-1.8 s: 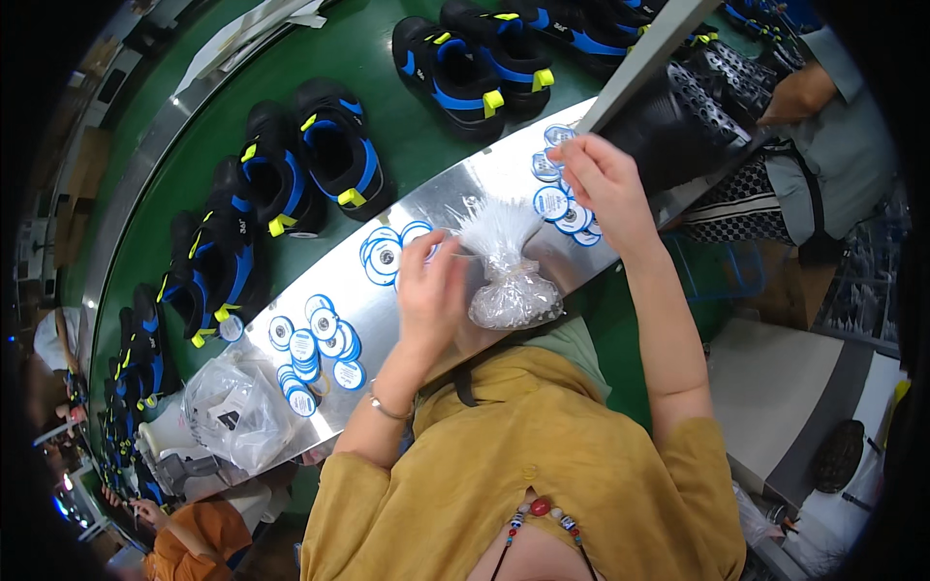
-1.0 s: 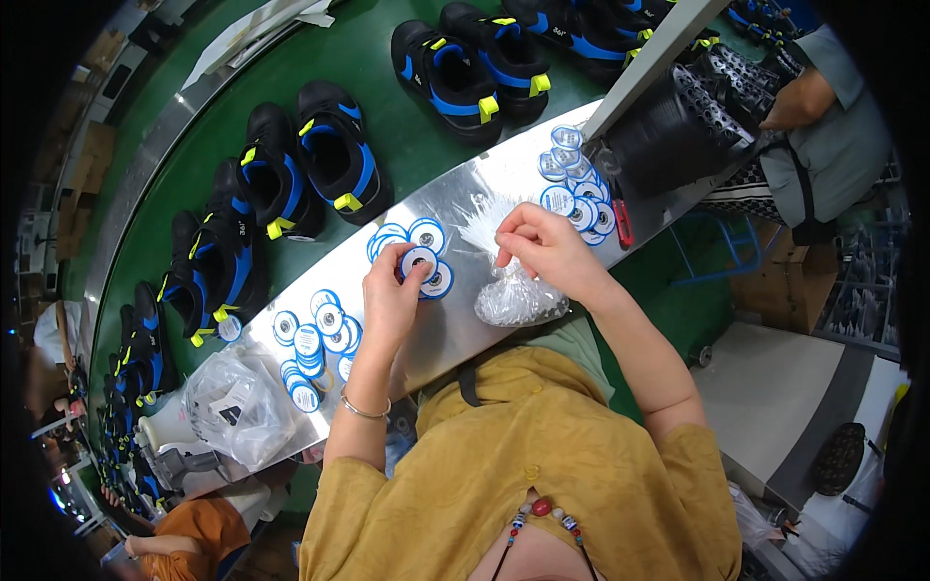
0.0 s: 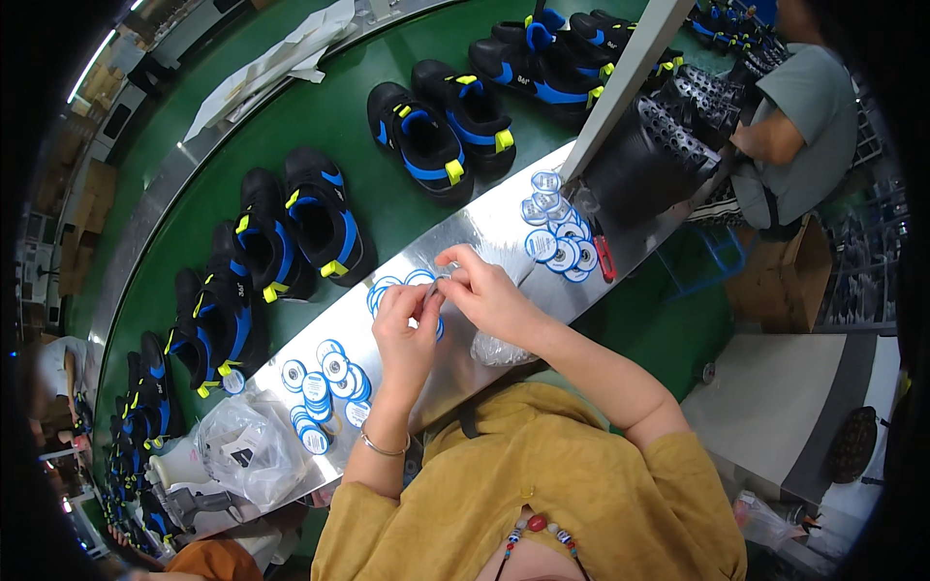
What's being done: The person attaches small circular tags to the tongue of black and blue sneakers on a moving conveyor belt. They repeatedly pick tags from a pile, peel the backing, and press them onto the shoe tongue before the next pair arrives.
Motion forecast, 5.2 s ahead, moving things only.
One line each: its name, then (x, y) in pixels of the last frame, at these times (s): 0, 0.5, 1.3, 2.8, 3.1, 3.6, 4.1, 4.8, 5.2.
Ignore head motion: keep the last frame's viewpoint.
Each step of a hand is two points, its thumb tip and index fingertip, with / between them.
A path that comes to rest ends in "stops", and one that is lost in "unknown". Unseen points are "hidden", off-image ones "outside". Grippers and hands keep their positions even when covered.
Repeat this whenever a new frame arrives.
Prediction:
round blue and white tag: (433, 295) (455, 307) hidden (414, 218) (404, 227) (394, 235) (391, 243) (392, 251) (374, 284)
thin clear plastic loop fastener: (437, 285) (449, 287) (447, 177) (412, 177) (400, 189) (395, 194) (390, 201) (383, 209) hidden
left hand: (438, 297)/(432, 293) (444, 284)/(450, 296) (431, 180)/(433, 182) (408, 177)/(404, 182) (392, 190)/(396, 185) (391, 200)/(383, 175) (387, 207)/(372, 173) (388, 208)/(379, 176) (354, 237)/(354, 228)
right hand: (441, 283)/(443, 277) (456, 298)/(459, 289) (474, 180)/(470, 174) (419, 172)/(416, 171) (414, 178)/(409, 182) (401, 191)/(400, 191) (397, 197)/(402, 194) (383, 213)/(392, 210) (480, 214)/(484, 210)

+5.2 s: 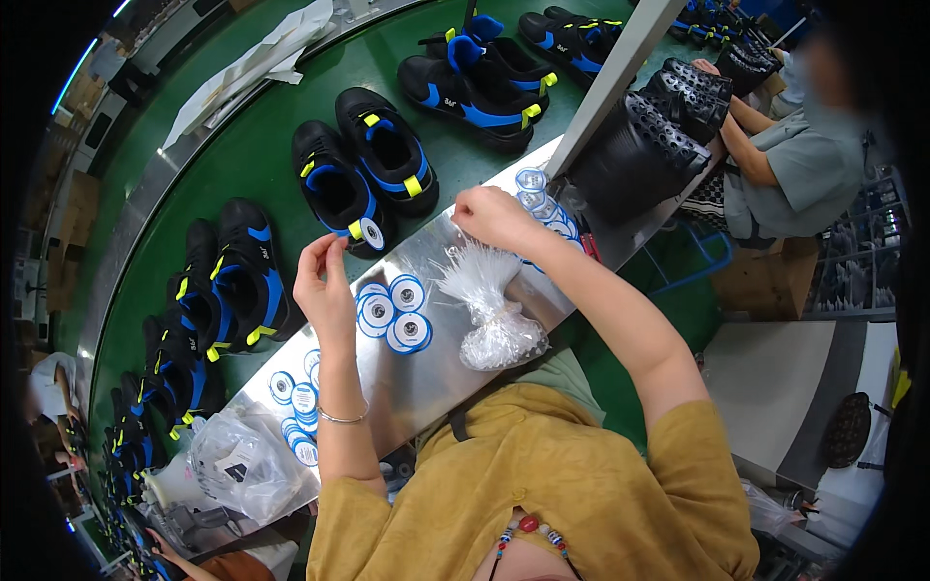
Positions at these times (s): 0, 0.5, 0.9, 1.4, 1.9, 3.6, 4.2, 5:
round blue and white tag: (378, 309) (378, 309) (378, 309) (378, 309) (383, 306) (459, 282) (514, 217) (492, 148)
thin clear plastic loop fastener: hidden hidden (461, 238) (477, 164) (480, 216) (450, 265) (493, 217) (464, 163)
left hand: (338, 244)/(337, 236) (485, 304)/(479, 282) (490, 311)/(483, 283) (497, 314)/(490, 283) (420, 327)/(407, 303) (437, 265)/(445, 271) (475, 212)/(474, 207) (434, 176)/(428, 164)
right hand: (458, 219)/(461, 217) (466, 225)/(475, 227) (467, 233)/(471, 229) (477, 173)/(482, 176) (481, 216)/(483, 221) (457, 269)/(464, 264) (512, 229)/(513, 229) (495, 158)/(495, 160)

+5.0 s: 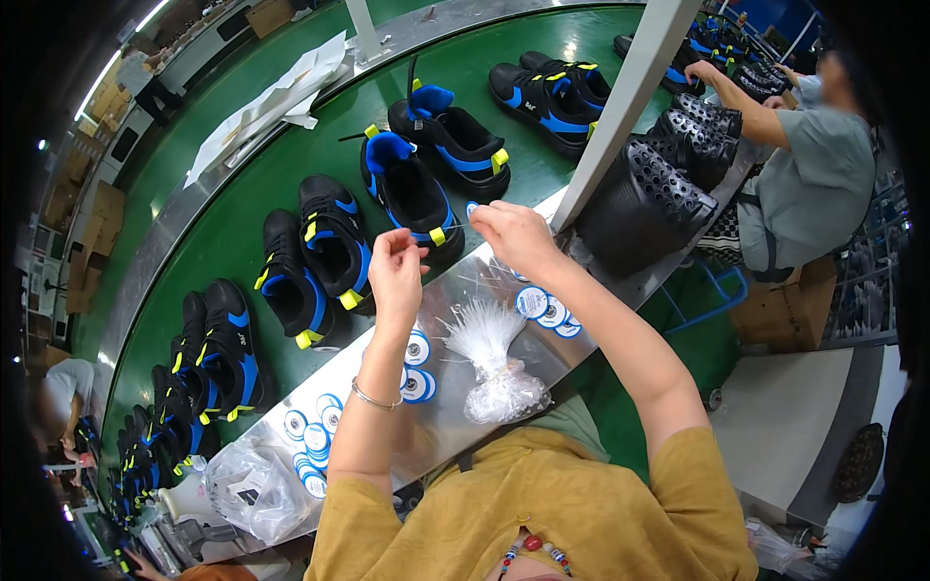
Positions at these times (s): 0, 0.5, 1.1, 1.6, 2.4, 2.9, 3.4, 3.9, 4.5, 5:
round blue and white tag: (474, 212) (454, 242) (448, 245) (446, 246) (433, 251) (430, 249) (429, 250) (419, 257) stops
black and blue sneaker: (411, 196) (411, 196) (411, 196) (411, 196) (411, 196) (411, 196) (411, 196) (411, 196) (387, 208) (381, 210)
thin clear plastic loop fastener: (445, 229) (432, 237) (447, 215) (433, 226) (425, 234) (425, 234) (428, 241) hidden hidden hidden
left hand: (415, 244)/(409, 230) (412, 238)/(414, 239) (437, 226)/(438, 228) (421, 229)/(422, 229) (426, 246)/(425, 218) (425, 245)/(424, 214) (426, 247)/(424, 216) (378, 212)/(356, 189) (359, 207)/(377, 188) (376, 215)/(364, 192)
right hand: (477, 224)/(477, 225) (457, 228)/(454, 222) (452, 206)/(450, 204) (437, 222)/(441, 219) (430, 236)/(437, 231) (430, 234)/(436, 229) (430, 244)/(438, 239) (424, 214)/(431, 212) (402, 196)/(397, 192) (387, 200)/(375, 186)

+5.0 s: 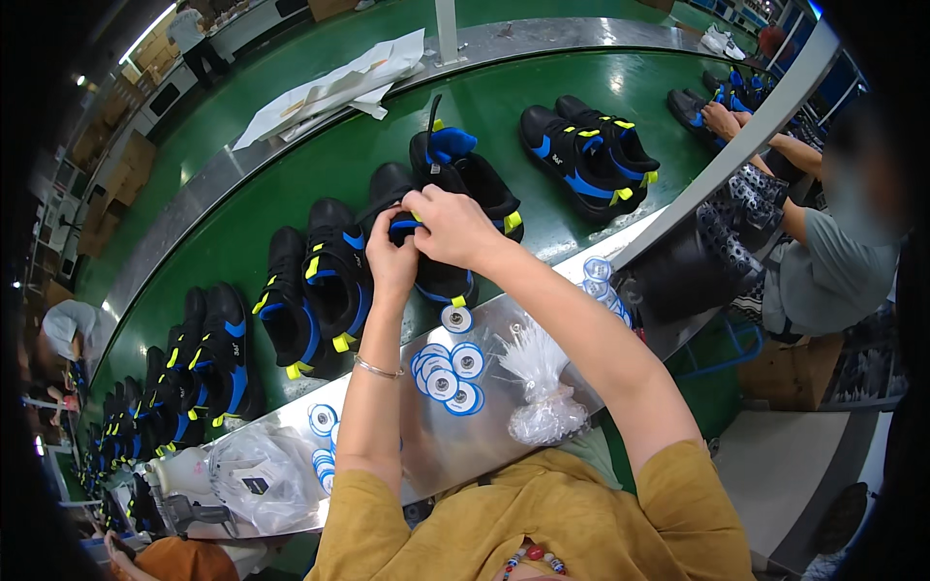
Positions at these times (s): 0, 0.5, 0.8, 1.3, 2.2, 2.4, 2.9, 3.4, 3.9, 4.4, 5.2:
black and blue sneaker: (420, 238) (429, 235) (437, 218) (449, 213) (433, 224) (426, 227) (398, 245) (383, 227) stops
black and blue sneaker: (474, 183) (474, 183) (474, 183) (474, 183) (474, 183) (474, 183) (456, 195) (460, 214) (459, 216) (473, 220) (467, 227)
left hand: (410, 233)/(401, 207) (419, 246)/(403, 217) (446, 241)/(419, 207) (450, 258)/(430, 208) (451, 263)/(424, 222) (443, 264)/(420, 224) (379, 249)/(371, 234) (450, 199)/(429, 193) (436, 206)/(426, 187) (455, 196)/(442, 186) (423, 204)/(429, 196)
right hand: (425, 222)/(415, 205) (443, 241)/(435, 233) (459, 250)/(454, 234) (487, 203)/(481, 181) (483, 237)/(448, 216) (466, 243)/(439, 219) (465, 239)/(460, 212) (468, 192)/(481, 168) (478, 201)/(474, 190) (483, 205)/(471, 186) (481, 217)/(451, 206)

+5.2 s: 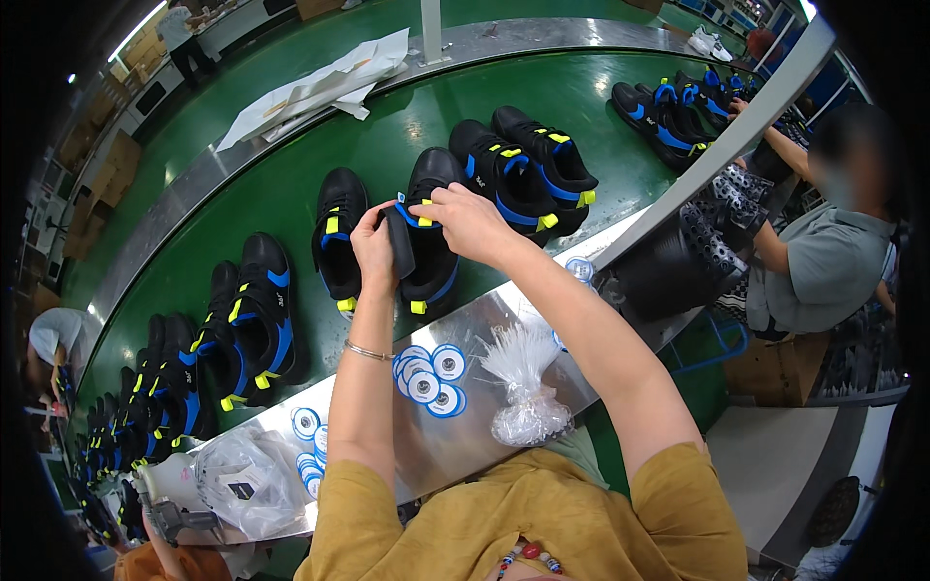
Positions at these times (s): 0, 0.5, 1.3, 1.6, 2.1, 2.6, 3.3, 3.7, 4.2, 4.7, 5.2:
black and blue sneaker: (430, 235) (424, 237) (420, 241) (419, 239) (418, 246) (417, 248) (415, 247) (404, 242) (390, 243) (376, 252) (370, 251)
left hand: (391, 210)/(397, 201) (400, 213)/(397, 200) (399, 251)/(393, 212) (394, 246)/(380, 210) (383, 244)/(381, 230) (380, 253)/(383, 239) (394, 237)/(403, 225) (371, 262)/(380, 249) (355, 285)/(363, 268) (342, 297)/(348, 279) (338, 299)/(345, 277)
right hand: (449, 223)/(418, 212) (436, 240)/(416, 229) (434, 222)/(424, 200) (431, 234)/(427, 222) (406, 232)/(396, 222) (414, 230)/(404, 220) (458, 220)/(459, 209) (412, 221)/(404, 216) (409, 233)/(405, 231) (401, 275)/(398, 273) (390, 286)/(393, 286)

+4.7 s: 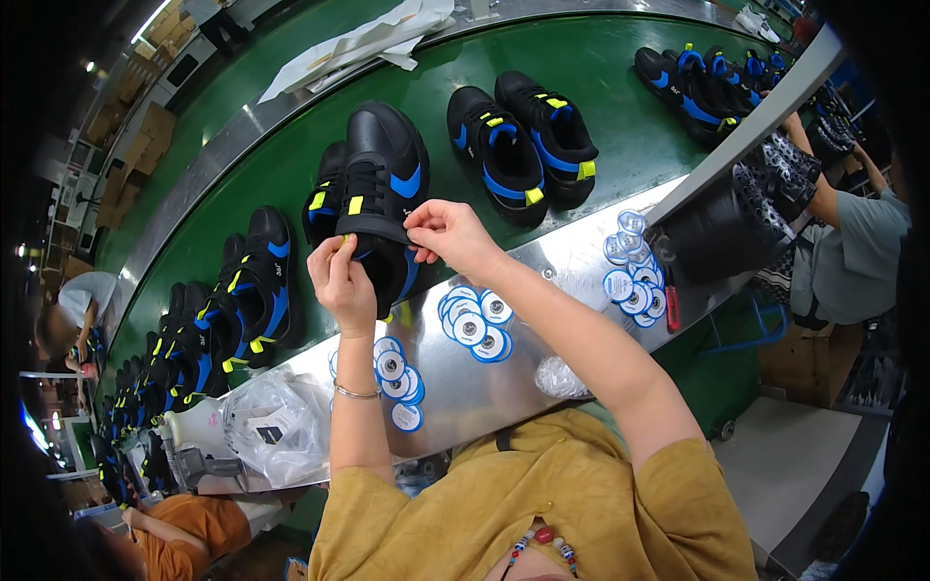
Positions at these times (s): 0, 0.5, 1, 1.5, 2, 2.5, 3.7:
round blue and white tag: hidden hidden hidden (490, 324) (490, 324) (490, 324) (510, 311)
thin clear plastic loop fastener: hidden hidden hidden hidden hidden (557, 249) (518, 302)
left hand: (348, 254)/(352, 236) (345, 256)/(349, 234) (340, 253)/(343, 232) (347, 207)/(347, 192) (440, 264)/(436, 248) (598, 350)/(603, 325) (496, 310)/(492, 305)
right hand: (408, 231)/(406, 229) (398, 242)/(402, 241) (389, 261)/(393, 262) (576, 235)/(572, 237) (536, 279)/(542, 274) (558, 244)/(561, 243) (521, 302)/(525, 302)

